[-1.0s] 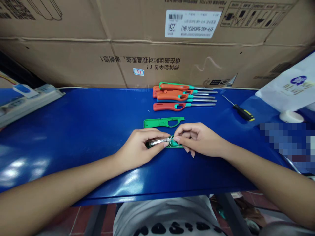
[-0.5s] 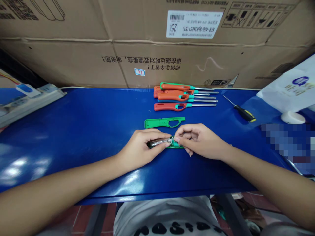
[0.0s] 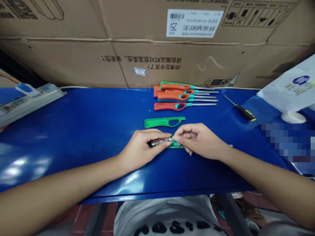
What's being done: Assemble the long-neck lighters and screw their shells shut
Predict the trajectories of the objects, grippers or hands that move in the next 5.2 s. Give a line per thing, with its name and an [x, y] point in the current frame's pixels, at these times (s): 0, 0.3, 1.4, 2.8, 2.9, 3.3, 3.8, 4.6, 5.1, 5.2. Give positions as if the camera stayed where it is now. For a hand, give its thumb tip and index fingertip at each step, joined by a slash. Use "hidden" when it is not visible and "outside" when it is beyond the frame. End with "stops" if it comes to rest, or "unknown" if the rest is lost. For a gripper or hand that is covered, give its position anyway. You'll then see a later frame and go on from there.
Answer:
left hand: [170, 143]/[173, 138] [170, 143]/[173, 138] [171, 141]/[173, 137] [168, 141]/[173, 136] [168, 142]/[173, 136] [164, 140]/[170, 137] [161, 138]/[165, 138] [165, 145]/[173, 142] [163, 145]/[176, 143] [162, 145]/[175, 143]
right hand: [172, 140]/[175, 142] [172, 139]/[176, 142] [173, 139]/[175, 141] [182, 142]/[175, 137] [182, 143]/[176, 138] [182, 143]/[176, 137] [184, 141]/[178, 137] [184, 144]/[183, 142] [185, 143]/[184, 144] [186, 139]/[185, 141]

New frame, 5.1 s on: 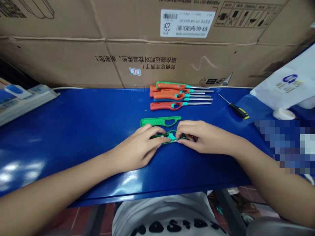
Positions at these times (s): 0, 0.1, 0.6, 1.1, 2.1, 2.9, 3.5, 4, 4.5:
green lighter shell cover: [160, 121] [160, 121] [160, 121] [162, 121] [167, 115] [165, 136] stops
left hand: [159, 144]/[172, 142] [159, 144]/[172, 142] [158, 145]/[172, 142] [153, 139]/[156, 139] [153, 135]/[158, 131] [157, 144]/[162, 136] [155, 143]/[159, 137] [153, 143]/[157, 138] [154, 144]/[156, 138]
right hand: [180, 141]/[180, 143] [182, 138]/[181, 140] [183, 136]/[182, 136] [184, 122]/[177, 119] [183, 120]/[183, 121] [178, 141]/[172, 131] [177, 140]/[170, 131] stops

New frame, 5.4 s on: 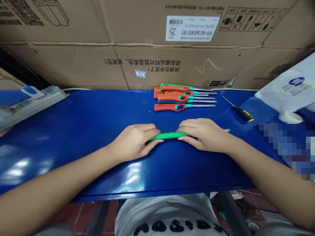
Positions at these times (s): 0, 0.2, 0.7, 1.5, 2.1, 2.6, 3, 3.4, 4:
green long-neck lighter body: [170, 136] [170, 134] [169, 130] [171, 142] [170, 132] [163, 123] [167, 130] [166, 130] [166, 136]
green lighter shell cover: [168, 134] [168, 132] [168, 128] [169, 140] [168, 131] [161, 122] [165, 129] [164, 128] [164, 134]
left hand: [162, 141]/[162, 138] [161, 137]/[162, 134] [161, 136]/[161, 134] [166, 148]/[169, 144] [160, 138]/[162, 134] [155, 128]/[155, 125] [157, 134]/[159, 129] [160, 135]/[159, 134] [163, 141]/[159, 144]
right hand: [180, 139]/[176, 136] [180, 135]/[177, 130] [183, 130]/[181, 127] [177, 146]/[172, 143] [184, 135]/[184, 134] [195, 120]/[194, 116] [184, 130]/[178, 126] [185, 130]/[181, 127] [182, 136]/[182, 137]

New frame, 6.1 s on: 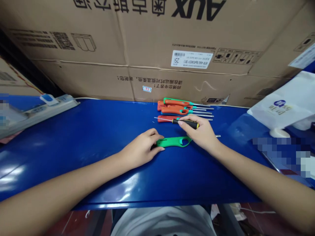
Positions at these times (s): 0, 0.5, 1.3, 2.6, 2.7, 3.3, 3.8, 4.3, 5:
green long-neck lighter body: [176, 142] [171, 144] [184, 152] [184, 146] [185, 147] [181, 148] [183, 150] stops
green lighter shell cover: [174, 141] [169, 143] [181, 152] [183, 146] [183, 146] [180, 147] [181, 150] stops
black and yellow screwdriver: [181, 122] [175, 126] [202, 122] [197, 127] [198, 128] [202, 139] [197, 131] [194, 135] [192, 135]
tiny silver screw: [154, 122] [152, 123] [173, 145] [172, 152] [173, 154] [176, 161] [170, 151] stops
left hand: [163, 148]/[166, 141] [163, 149]/[166, 141] [174, 167]/[176, 150] [174, 156]/[175, 155] [175, 158]/[175, 159] [177, 168]/[178, 168] [175, 163]/[177, 147] [171, 161]/[176, 148] [170, 160]/[173, 150]
right hand: [178, 123]/[178, 124] [174, 126]/[174, 126] [206, 104]/[202, 116] [198, 108]/[197, 122] [200, 112]/[197, 123] [194, 151]/[208, 122] [190, 141]/[204, 115] [185, 147]/[199, 118] [184, 147]/[198, 120]

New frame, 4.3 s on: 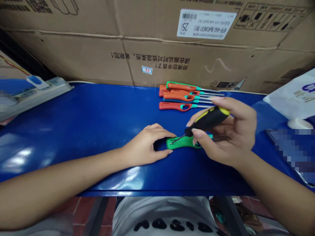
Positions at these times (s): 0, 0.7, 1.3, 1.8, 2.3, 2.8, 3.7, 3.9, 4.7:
black and yellow screwdriver: [203, 123] [201, 124] [198, 127] [197, 123] [196, 121] [201, 127] [199, 127] [208, 138] [204, 133]
right hand: [190, 138]/[214, 100] [189, 137]/[212, 103] [186, 141]/[204, 109] [192, 135]/[208, 99] [204, 125]/[204, 92] [193, 131]/[204, 104] [207, 137]/[209, 100] [193, 140]/[198, 121] [197, 134]/[200, 112]

